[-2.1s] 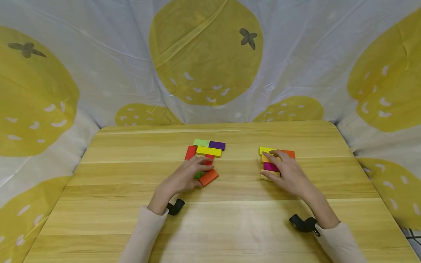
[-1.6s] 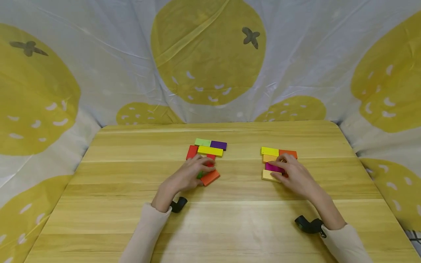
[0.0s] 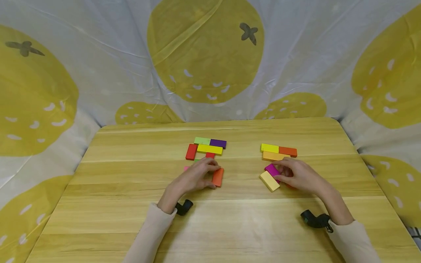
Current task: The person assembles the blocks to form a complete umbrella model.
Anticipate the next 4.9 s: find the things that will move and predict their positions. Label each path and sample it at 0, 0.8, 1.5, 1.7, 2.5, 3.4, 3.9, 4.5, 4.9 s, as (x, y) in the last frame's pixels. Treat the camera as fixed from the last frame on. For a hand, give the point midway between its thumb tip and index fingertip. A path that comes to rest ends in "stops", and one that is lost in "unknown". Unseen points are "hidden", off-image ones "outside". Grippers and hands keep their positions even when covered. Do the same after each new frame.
orange rectangular block: (218, 177) (219, 178) (221, 180) (222, 181) (222, 180) (231, 167) (235, 159) stops
magenta rectangular block: (273, 172) (276, 176) (276, 176) (277, 176) (276, 175) (270, 173) (251, 178) (242, 178) (241, 179)
left hand: (214, 179) (215, 181) (219, 181) (219, 183) (219, 182) (228, 167) (233, 159) (235, 157) (234, 156)
right hand: (269, 173) (272, 178) (271, 177) (271, 178) (272, 177) (265, 175) (245, 180) (236, 180) (236, 180)

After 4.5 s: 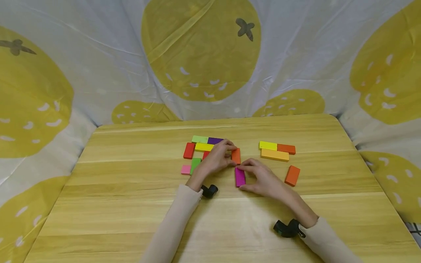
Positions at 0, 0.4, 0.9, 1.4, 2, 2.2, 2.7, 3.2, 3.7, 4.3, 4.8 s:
orange rectangular block: (292, 175) (292, 175) (292, 175) (292, 175) (292, 175) (292, 175) (292, 175) (292, 175) (291, 174) (291, 174) (279, 174)
left hand: (234, 156) (232, 154) (232, 156) (232, 156) (236, 162) (236, 168) (236, 172) unknown
right hand: (235, 178) (235, 178) (234, 177) (233, 177) (247, 172) (261, 167) (286, 172) (290, 177) (288, 176) (288, 176) (276, 176)

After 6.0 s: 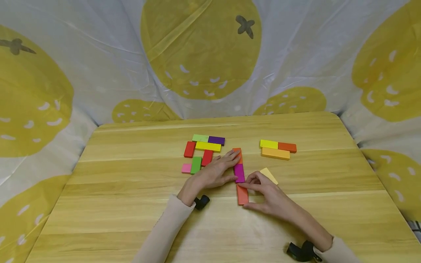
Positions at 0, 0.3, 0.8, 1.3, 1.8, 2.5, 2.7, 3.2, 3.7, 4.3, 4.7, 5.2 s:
orange rectangular block: (239, 156) (239, 156) (239, 156) (238, 156) (238, 159) (238, 161) (238, 162) (239, 164) stops
magenta rectangular block: (239, 173) (239, 173) (239, 173) (239, 174) (240, 178) (240, 180) (240, 181) (240, 183) stops
orange rectangular block: (243, 194) (242, 193) (242, 194) (242, 193) (241, 197) (241, 201) (241, 202) (242, 204) stops
long light orange block: (276, 153) (276, 153) (276, 153) (276, 153) (274, 153) (268, 153) (263, 152) (252, 152) stops
right hand: (236, 196) (235, 196) (237, 196) (268, 159) (267, 155) (261, 154) (255, 152) (245, 152) stops

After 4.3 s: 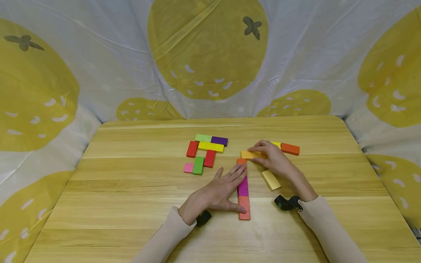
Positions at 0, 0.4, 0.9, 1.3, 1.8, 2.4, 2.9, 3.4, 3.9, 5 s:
right hand: (246, 155) (247, 155) (247, 155) (244, 155) (240, 168) (238, 181) stops

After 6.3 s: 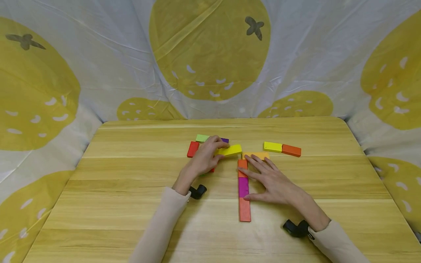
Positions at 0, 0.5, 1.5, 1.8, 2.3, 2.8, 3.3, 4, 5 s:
left hand: (222, 152) (224, 155) (224, 156) (224, 156) (233, 158) (245, 172) (249, 184) unknown

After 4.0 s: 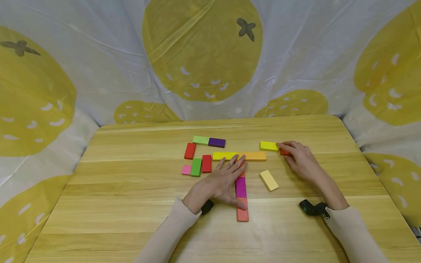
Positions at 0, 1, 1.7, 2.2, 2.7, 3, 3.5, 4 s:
right hand: (277, 150) (266, 146) (266, 148) (267, 150) (266, 151) (266, 149) stops

